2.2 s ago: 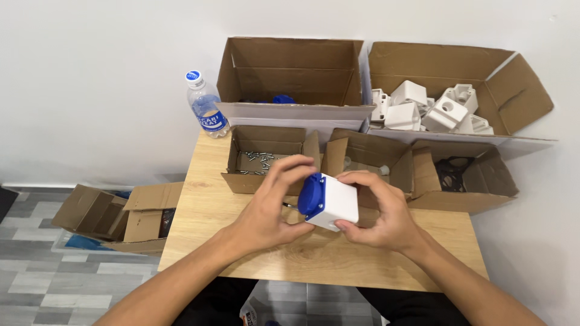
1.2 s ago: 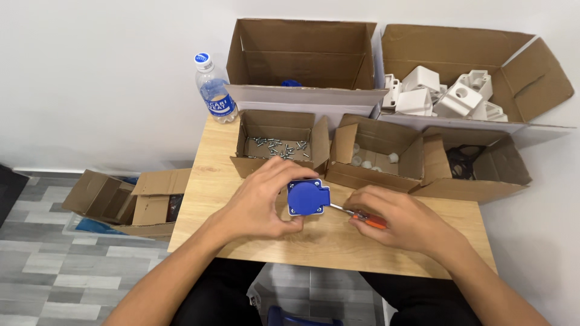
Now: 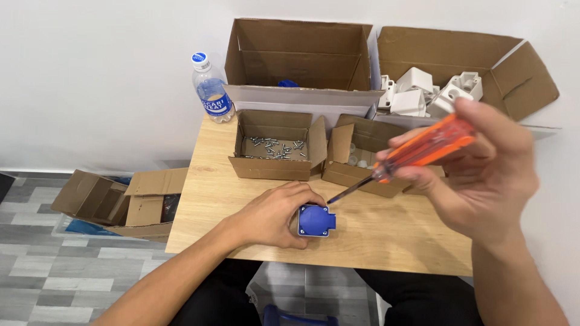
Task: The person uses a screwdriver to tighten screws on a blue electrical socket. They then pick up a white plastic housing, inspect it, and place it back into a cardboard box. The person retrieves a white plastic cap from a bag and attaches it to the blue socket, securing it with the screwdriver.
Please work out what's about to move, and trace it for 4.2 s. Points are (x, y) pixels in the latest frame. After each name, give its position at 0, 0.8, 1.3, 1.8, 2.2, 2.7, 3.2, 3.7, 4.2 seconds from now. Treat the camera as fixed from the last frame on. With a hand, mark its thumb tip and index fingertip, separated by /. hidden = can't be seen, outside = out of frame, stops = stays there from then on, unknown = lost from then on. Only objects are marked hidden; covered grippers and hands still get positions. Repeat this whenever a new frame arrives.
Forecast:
orange-handled screwdriver: (403, 161) (374, 164) (364, 169) (357, 170) (356, 169) (357, 168) (353, 165) (359, 176) (361, 180)
left hand: (305, 243)/(322, 207) (306, 241)/(323, 206) (315, 246)/(323, 205) (310, 236)/(324, 204) (317, 247)/(325, 201) (312, 235)/(323, 199) stops
right hand: (400, 173)/(457, 108) (369, 179)/(402, 124) (362, 178)/(381, 129) (371, 164)/(356, 144) (354, 151)/(362, 136) (347, 168)/(364, 139) (370, 156)/(352, 125) (387, 163)/(355, 139) (383, 169)/(362, 150)

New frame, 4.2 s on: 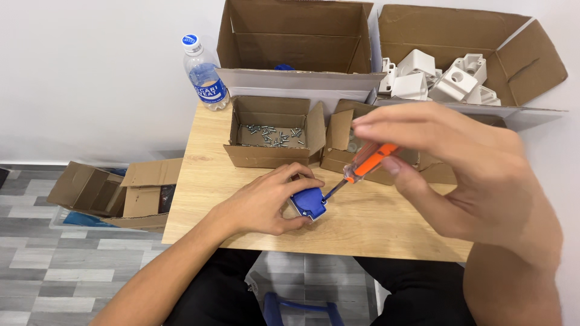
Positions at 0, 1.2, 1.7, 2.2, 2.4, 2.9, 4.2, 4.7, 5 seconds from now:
blue-lidded socket with white housing: (309, 204) (309, 204) (309, 204) (309, 204) (309, 204) (311, 203) (323, 194) (325, 191) (325, 198)
orange-handled screwdriver: (364, 166) (365, 157) (369, 164) (364, 156) (368, 158) (387, 161) hidden hidden hidden
left hand: (310, 223)/(321, 186) (308, 222)/(322, 185) (309, 223)/(322, 184) (308, 222)/(321, 185) (309, 222)/(320, 188) (308, 218)/(322, 185) (306, 202)/(337, 177) (314, 199)/(321, 186) (312, 217)/(335, 183)
right hand: (388, 154)/(365, 134) (349, 153)/(353, 116) (337, 175)/(358, 147) (356, 165)/(363, 125) (375, 154)/(361, 135) (364, 161)/(398, 116) unknown

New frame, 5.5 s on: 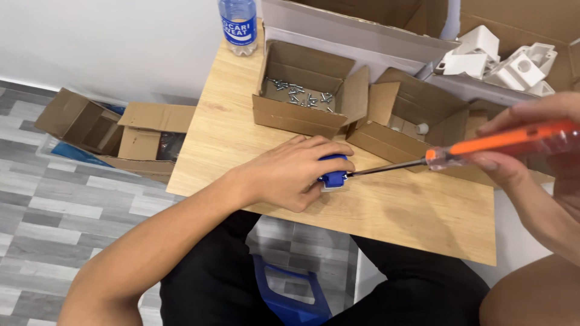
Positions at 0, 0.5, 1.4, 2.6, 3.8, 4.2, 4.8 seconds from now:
blue-lidded socket with white housing: (333, 177) (335, 175) (335, 167) (344, 177) (354, 176) (359, 179) (367, 186)
orange-handled screwdriver: (467, 152) (493, 162) (469, 118) (483, 166) (429, 157) (432, 143) (388, 143)
left hand: (317, 186)/(351, 171) (328, 191)/(357, 162) (309, 83)/(302, 56) (339, 195)/(353, 164) (370, 186)/(386, 170) (376, 176)/(386, 172) (375, 171)/(383, 176)
right hand: (470, 152)/(488, 126) (556, 171)/(567, 150) (517, 125)/(562, 103) (519, 165)/outside (413, 176)/(475, 120) (391, 169)/(444, 114) (367, 203)/(340, 148)

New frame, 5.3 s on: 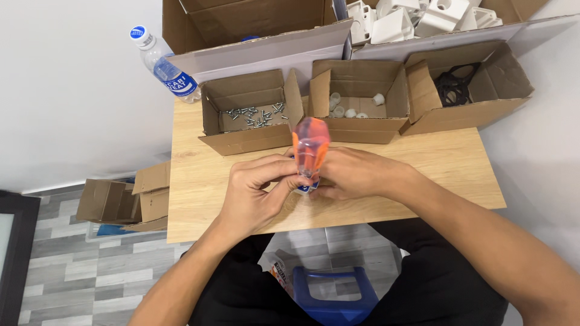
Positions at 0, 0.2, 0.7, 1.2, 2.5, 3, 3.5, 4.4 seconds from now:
blue-lidded socket with white housing: (307, 186) (309, 183) (308, 176) (308, 176) (304, 175) (305, 174) (302, 175) (296, 178)
orange-handled screwdriver: (309, 151) (303, 150) (276, 156) (271, 155) (256, 145) (248, 152) (169, 146) (159, 217)
left hand: (310, 176)/(312, 173) (313, 178)/(306, 168) (309, 186)/(303, 173) (307, 185)/(299, 171) (298, 174)/(304, 171) (294, 180)/(298, 175) (261, 161)/(246, 152) (227, 148)/(227, 156)
right hand: (309, 197)/(309, 184) (309, 201)/(308, 180) (310, 204)/(298, 174) (310, 205)/(294, 172) (308, 205)/(288, 167) (309, 205)/(290, 169) (307, 209)/(285, 162) (280, 151)/(271, 94)

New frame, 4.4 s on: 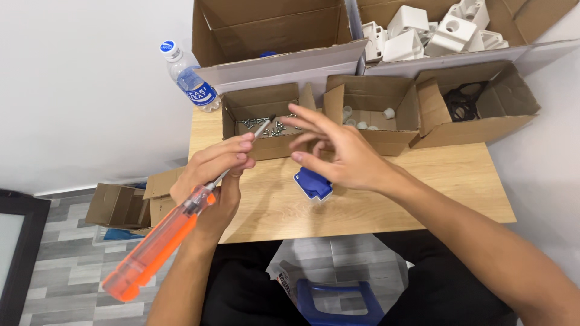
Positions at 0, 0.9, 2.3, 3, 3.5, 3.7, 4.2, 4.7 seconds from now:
orange-handled screwdriver: (186, 215) (234, 132) (274, 141) (280, 129) (281, 128) (293, 128) (288, 132) (287, 134)
left hand: (251, 154)/(251, 161) (284, 166)/(193, 124) (306, 171)/(307, 168) (307, 166)/(299, 161) (293, 154)/(235, 77) (290, 154)/(295, 77) (311, 146)/(287, 82) (295, 144)/(291, 93)
right hand: (296, 159)/(290, 105) (322, 207)/(301, 179) (323, 206)/(298, 171) (321, 208)/(301, 172) (319, 209)/(301, 169) (318, 211)/(301, 171) (319, 211)/(301, 169) (318, 210)/(304, 174)

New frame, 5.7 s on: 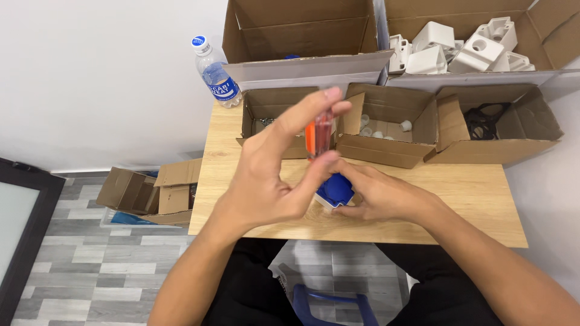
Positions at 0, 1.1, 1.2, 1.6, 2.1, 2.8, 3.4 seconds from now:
orange-handled screwdriver: (318, 138) (324, 134) (321, 132) (326, 132) (322, 138) (307, 147) (287, 161)
left hand: (334, 150)/(328, 98) (330, 148)/(325, 98) (347, 151)/(318, 97) (330, 147)/(327, 106) (335, 154)/(322, 107) (342, 150)/(306, 109) (305, 167)/(298, 123)

